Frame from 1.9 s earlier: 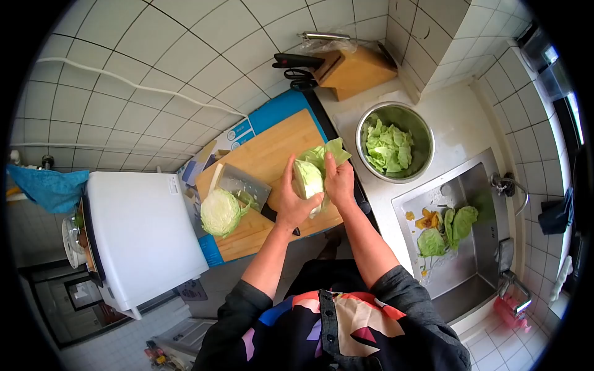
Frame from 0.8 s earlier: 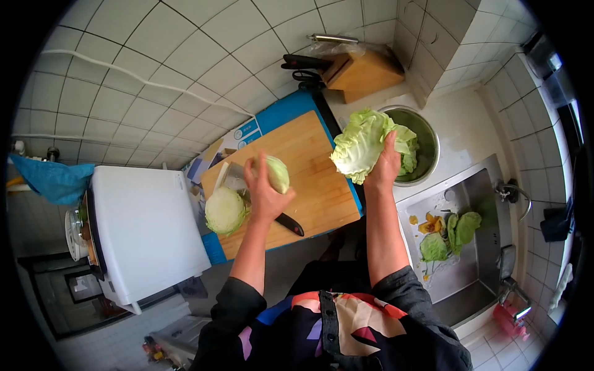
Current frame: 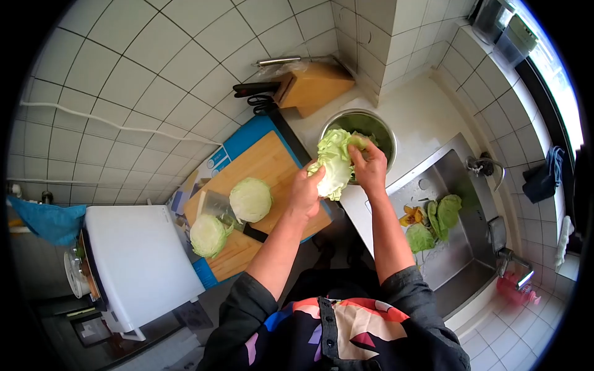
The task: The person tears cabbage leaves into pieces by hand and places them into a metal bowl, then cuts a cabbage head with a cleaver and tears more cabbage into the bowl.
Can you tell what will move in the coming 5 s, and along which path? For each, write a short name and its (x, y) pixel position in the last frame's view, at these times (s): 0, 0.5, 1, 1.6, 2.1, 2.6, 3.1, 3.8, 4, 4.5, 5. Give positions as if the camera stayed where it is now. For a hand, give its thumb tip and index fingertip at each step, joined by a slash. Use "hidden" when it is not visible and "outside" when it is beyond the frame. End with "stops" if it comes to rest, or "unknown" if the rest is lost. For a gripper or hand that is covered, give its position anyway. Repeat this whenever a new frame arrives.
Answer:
large green cabbage leaf: (335, 162) (316, 163) (336, 173) (338, 171) (340, 168) (342, 160) (338, 157) (340, 168) (342, 167) (337, 163) (339, 157)
left hand: (325, 166)/(330, 159) (311, 166)/(310, 164) (336, 168)/(338, 165) (338, 155)/(337, 158) (343, 157)/(345, 152) (336, 148)/(335, 143) (338, 155)/(338, 142) (336, 162)/(340, 152) (344, 166)/(348, 153) (332, 154)/(333, 148) (335, 151)/(336, 141)
right hand: (351, 146)/(351, 141) (386, 135)/(383, 132) (346, 155)/(343, 145) (360, 137)/(359, 130) (345, 155)/(343, 144) (355, 157)/(353, 148) (347, 153)/(350, 145) (344, 153)/(340, 141) (347, 161)/(342, 147) (358, 142)/(362, 131) (361, 141)/(351, 131)

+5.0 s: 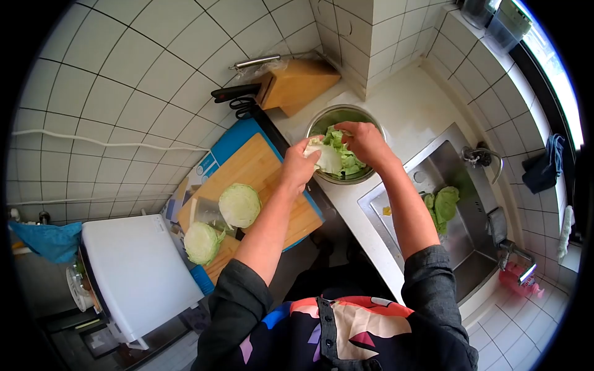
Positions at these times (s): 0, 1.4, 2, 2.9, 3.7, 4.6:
large green cabbage leaf: (325, 156) (328, 153) (315, 140) (306, 139) hidden hidden
left hand: (320, 150)/(321, 140) (327, 147)/(325, 144) (312, 131)/(314, 131) (309, 139)/(306, 131) (238, 216)/(219, 192) (216, 194)/(236, 181)
right hand: (347, 138)/(336, 128) (332, 150)/(337, 141) (352, 137)/(348, 138) (347, 144)/(347, 126) (435, 196)/(440, 179) (244, 221)/(244, 178)

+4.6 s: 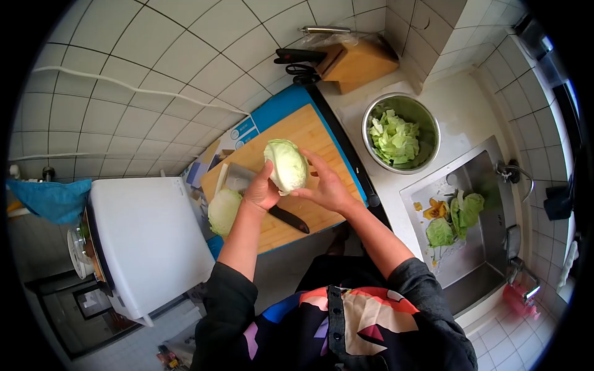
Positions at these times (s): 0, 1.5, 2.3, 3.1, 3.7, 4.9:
cabbage half: (287, 167) (316, 175) (288, 173) (289, 172) (289, 165) (291, 172)
pale cabbage leaf: hidden (336, 167) (325, 163) (321, 165) (345, 165) (374, 154)
left hand: (267, 161)/(286, 151) (306, 186)/(316, 160) (283, 189)/(293, 157) (288, 195)/(291, 158) (293, 183)/(286, 143) (372, 153)/(372, 150)
right hand: (293, 196)/(301, 148) (338, 160)/(333, 148) (349, 153)/(343, 146) (316, 168)/(314, 155) (347, 164)/(347, 149) (419, 122)/(413, 120)

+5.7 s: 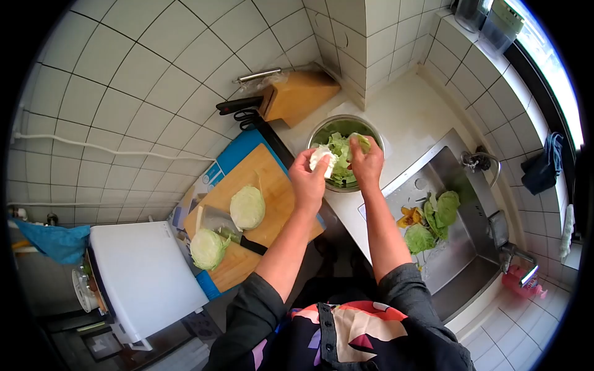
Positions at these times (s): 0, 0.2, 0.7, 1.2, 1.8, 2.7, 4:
pale cabbage leaf: (322, 160) (320, 157) (320, 165) (331, 164) (363, 155) stops
left hand: (326, 156)/(321, 150) (325, 158)/(321, 148) (322, 162)/(318, 152) (334, 165)/(333, 158) (321, 152)/(325, 142) (339, 171)/(339, 156) (346, 166)/(341, 150)
right hand: (353, 138)/(354, 139) (344, 155)/(345, 131) (332, 171)/(331, 154) (337, 159)/(342, 158) (368, 145)/(365, 151) (344, 164)/(344, 161) (361, 148)/(355, 145)

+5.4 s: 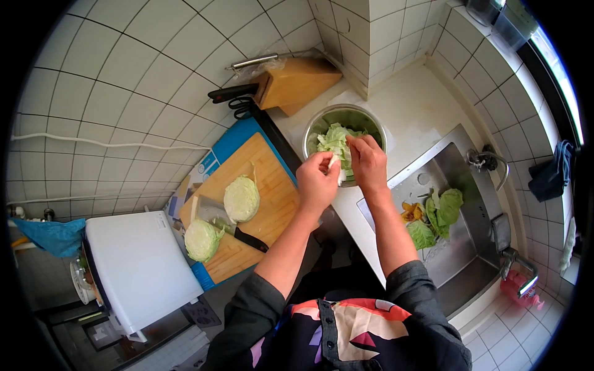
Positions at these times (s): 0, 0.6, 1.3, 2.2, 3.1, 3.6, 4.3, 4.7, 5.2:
cabbage half: (241, 199) (241, 199) (245, 196) (234, 197) (262, 203) (258, 211) (250, 201) (233, 198) (240, 195)
pale cabbage leaf: (336, 163) (413, 183) hidden hidden hidden hidden hidden hidden hidden
small pale cabbage leaf: hidden hidden hidden hidden hidden hidden (285, 216) (329, 165) (338, 151)
left hand: (337, 162)/(332, 153) (321, 192)/(316, 168) (256, 219)/(240, 175) (245, 212)/(228, 176) (256, 229)/(261, 171) (245, 207)/(264, 179) (240, 200)/(242, 180) (214, 198)/(222, 178) (254, 199)/(232, 175)
right hand: (353, 148)/(348, 137) (414, 191)/(413, 178) (268, 186)/(257, 167) (333, 163)/(333, 151) (269, 215)/(269, 191) (264, 219)/(259, 193) (285, 220)/(290, 212) (324, 170)/(327, 160) (338, 153)/(333, 147)

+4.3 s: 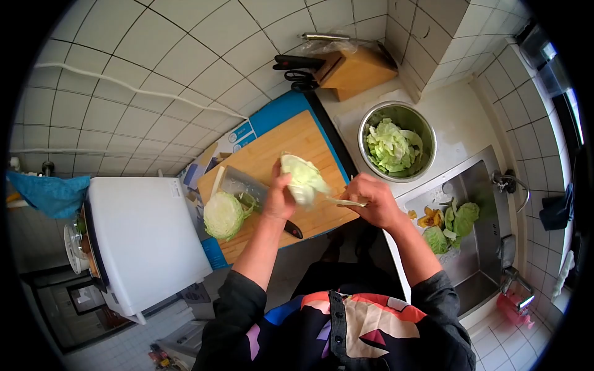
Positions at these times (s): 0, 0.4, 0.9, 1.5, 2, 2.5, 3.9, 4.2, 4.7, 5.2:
cabbage half: (303, 180) (283, 174) (289, 172) (287, 176) (287, 176) (289, 174) (295, 170) (294, 170) (287, 173) (273, 166)
small pale cabbage leaf: (345, 201) (397, 158) (400, 147) (391, 146) hidden hidden hidden hidden hidden hidden
ragged cabbage leaf with white rib: hidden hidden hidden hidden hidden hidden (321, 172) (324, 168) (321, 161) (340, 154)
left hand: (294, 178)/(294, 156) (262, 171)/(269, 151) (301, 179)/(281, 149) (387, 154)/(381, 154) (387, 155)/(394, 143) (301, 181)/(289, 147) (285, 164)/(279, 153) (286, 172)/(277, 156) (294, 175)/(266, 159) (285, 174)/(263, 148)
right hand: (344, 206)/(352, 199) (390, 162)/(397, 153) (401, 149)/(394, 142) (392, 154)/(390, 151) (415, 152)/(415, 132) (334, 188)/(332, 167) (317, 178)/(321, 162) (322, 176)/(326, 160) (322, 166)/(326, 160) (339, 154)/(343, 146)

